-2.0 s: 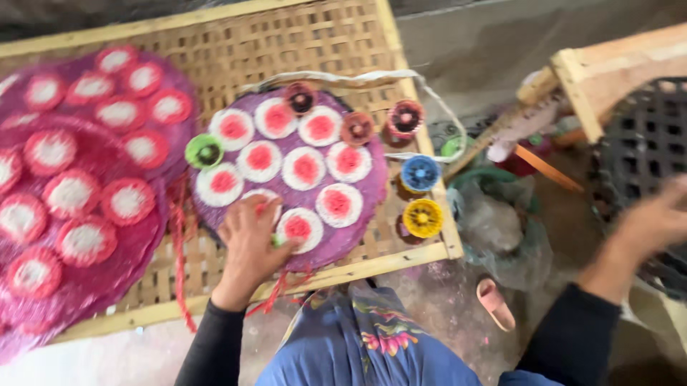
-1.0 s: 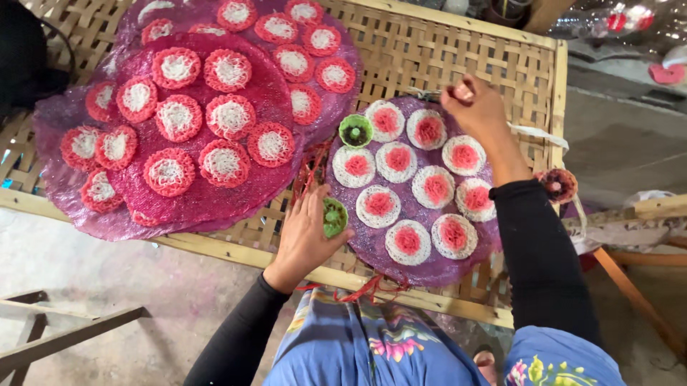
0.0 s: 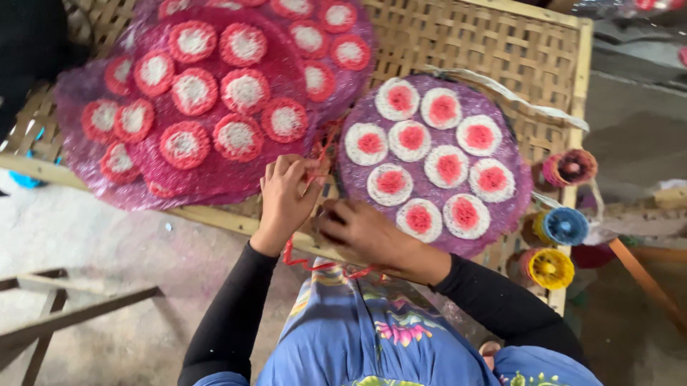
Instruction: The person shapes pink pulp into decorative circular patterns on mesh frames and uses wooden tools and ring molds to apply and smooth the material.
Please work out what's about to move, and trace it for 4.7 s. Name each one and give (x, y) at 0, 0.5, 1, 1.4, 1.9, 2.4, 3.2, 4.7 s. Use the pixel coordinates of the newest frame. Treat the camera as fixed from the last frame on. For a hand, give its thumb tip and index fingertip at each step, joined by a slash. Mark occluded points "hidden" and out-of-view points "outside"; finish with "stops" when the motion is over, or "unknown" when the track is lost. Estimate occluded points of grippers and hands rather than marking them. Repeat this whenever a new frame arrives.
green plastic mold cup: (436, 185) (554, 138) (531, 152) (513, 161) stops
green plastic mold cup: (503, 132) (566, 139) (538, 151) (519, 159) stops
reddish-brown plastic mold cup: (328, 222) (588, 139) (525, 107) (532, 152) stops
dark brown plastic mold cup: (529, 119) (576, 139) (545, 149) (525, 156) stops
pink mesh sheet with white-rimmed dough rounds: (432, 166) (432, 166) (414, 161) (404, 172) (428, 192) (239, 110) (162, 91) (162, 91)
round woven tray with red and white strings: (429, 168) (429, 168) (429, 168) (429, 168) (429, 168) (429, 168) (361, 185) (416, 248)
left hand: (317, 180)/(314, 165) (315, 123)/(307, 105) (319, 121)/(314, 115) (325, 120)/(318, 115) (346, 129)/(343, 121) (119, 61)/(116, 59) (298, 249)/(306, 217) (292, 252)/(299, 251)
right hand: (327, 248)/(308, 221) (542, 152)/(582, 105) (491, 125)/(526, 84) (489, 183)/(506, 181) (542, 172)/(549, 177) (345, 38)/(352, 35) (397, 236)/(405, 222) (557, 228)/(547, 234)

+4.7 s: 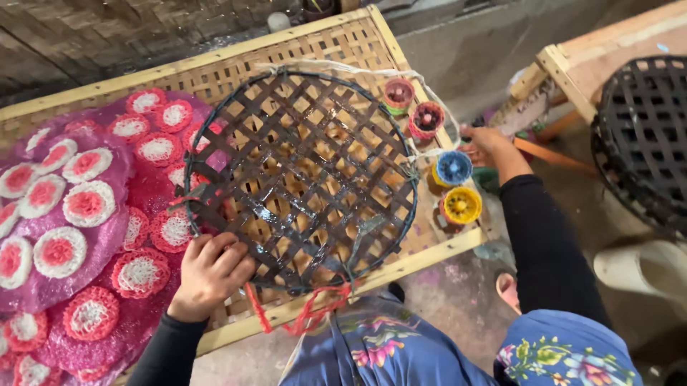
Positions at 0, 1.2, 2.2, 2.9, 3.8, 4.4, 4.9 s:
round woven tray with red and white strings: (301, 177) (542, 256) outside outside outside outside outside
stack of dark woven trays: (644, 139) (644, 139) outside outside outside stops
left hand: (245, 266)/(249, 260) (442, 362)/(453, 375) (681, 303)/(678, 298) outside outside outside outside
right hand: (458, 130)/(456, 140) outside outside outside outside outside outside

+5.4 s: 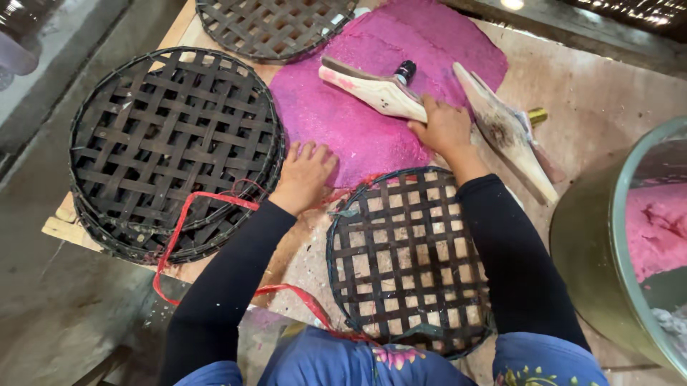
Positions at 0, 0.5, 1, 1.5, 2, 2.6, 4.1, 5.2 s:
pale wooden press plunger: (381, 94) (499, 104) (556, 259) (533, 268) (666, 301) (672, 302) (369, 236) (580, 273)
dark wooden press handle with black barrel: (397, 78) (466, 121) (511, 258) (484, 260) (574, 289) (580, 293) (225, 200) (402, 239)
frayed round pink mesh sheet: (349, 123) (346, 117) (360, 114) (405, 100) (412, 205) (423, 217) (461, 238) (461, 238)
left hand: (322, 186)/(332, 156) (320, 190)/(334, 161) (336, 183)/(343, 161) (376, 63)/(371, 58) (450, 280)/(442, 278) (473, 301)/(465, 298) (373, 231)/(369, 214) (460, 209)/(455, 200)
right hand: (411, 128)/(426, 100) (479, 183)/(467, 185) (506, 317)/(487, 302) (485, 321)/(472, 307) (546, 350)/(540, 311) (554, 355)/(541, 315) (450, 291)/(456, 276) (582, 147)/(569, 125)

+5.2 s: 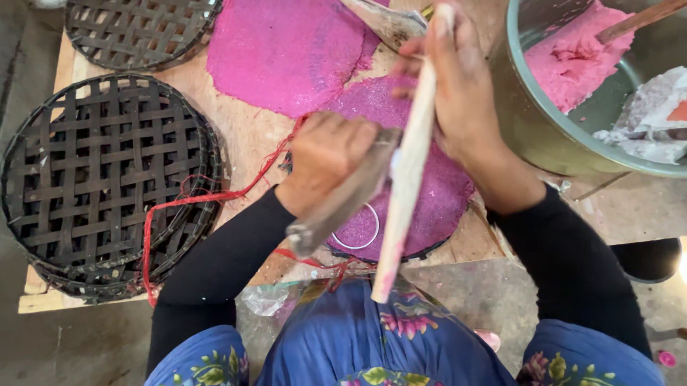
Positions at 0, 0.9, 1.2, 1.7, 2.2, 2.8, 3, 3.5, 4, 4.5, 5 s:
pale wooden press plunger: (408, 166) (385, 142) (385, 143) (381, 143) (380, 149) (378, 147) (377, 145) (373, 142) (377, 143) (373, 141) (370, 139)
dark wooden press handle with black barrel: (349, 193) (335, 182) (335, 180) (332, 181) (331, 185) (329, 184) (328, 182) (325, 178) (327, 177) (324, 177) (321, 174)
left hand: (378, 143)/(368, 136) (358, 129)/(344, 113) (358, 130)/(345, 114) (355, 129)/(343, 114) (357, 129)/(344, 118) (354, 130)/(343, 118) (351, 131)/(341, 119) (348, 128)/(334, 114) (360, 134)/(344, 120) (357, 132)/(340, 118) (344, 127)/(330, 113)
right hand: (459, 30)/(447, 12) (399, 255)/(408, 222) (383, 257)/(402, 228) (383, 257)/(404, 234) (382, 258)/(404, 229) (379, 264)/(394, 230) (379, 262)/(394, 240) (382, 272)/(392, 253) (382, 286)/(394, 255) (385, 288)/(400, 266) (385, 286)/(400, 264)

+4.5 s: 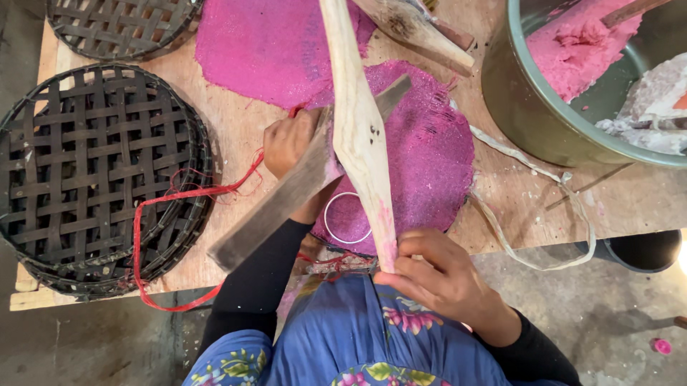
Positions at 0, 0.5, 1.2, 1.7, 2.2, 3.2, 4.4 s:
pale wooden press plunger: (359, 132) (355, 131) (351, 131) (346, 129) (340, 132) (469, 191) (309, 137)
dark wooden press handle with black barrel: (311, 172) (307, 169) (304, 170) (299, 169) (292, 167) (398, 253) (368, 249)
left hand: (342, 124)/(324, 110) (329, 119)/(313, 105) (322, 119)/(306, 105) (335, 122)/(310, 108) (332, 125)/(308, 109) (396, 206)/(394, 199) (344, 208)/(314, 213)
right hand: (378, 283)/(392, 260) (378, 280)/(392, 258) (377, 281)/(393, 262) (377, 279)/(402, 252) (396, 285)/(430, 265) (439, 180)/(468, 152) outside

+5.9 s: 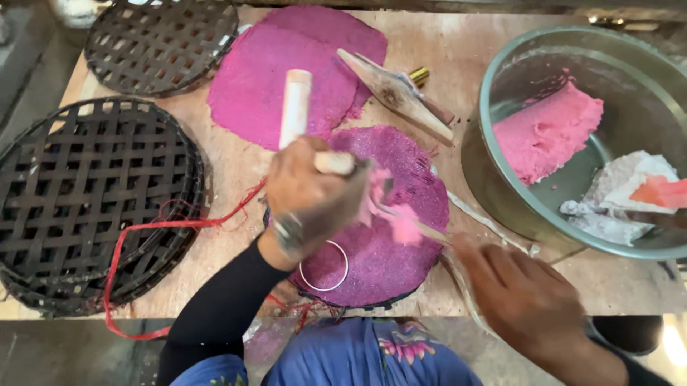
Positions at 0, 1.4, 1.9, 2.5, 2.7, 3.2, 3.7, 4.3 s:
pale wooden press plunger: (322, 161) (274, 154) (365, 233) (480, 196) (458, 206) (391, 266) (384, 216) (347, 253)
dark wooden press handle with black barrel: (338, 204) (333, 170) (252, 214) (308, 228) (325, 250) (354, 275) (348, 246) (308, 272)
brown wooden spatula: (429, 231) (414, 267) (571, 190) (571, 190) (571, 190) (571, 190) hidden hidden
left hand: (361, 181)/(344, 179) (325, 143)/(291, 141) (324, 178)/(304, 157) (337, 225)/(322, 202) (364, 272)/(344, 235) (388, 308)/(374, 272) (165, 208)/(232, 167) (196, 240)/(225, 248)
right hand: (478, 274)/(461, 240) (443, 293)/(441, 276) (505, 204)/(504, 196) (505, 211)/(446, 204) (446, 260)/(450, 194) (393, 334)/(408, 233) (427, 237)/(413, 258) (400, 251)/(416, 262)

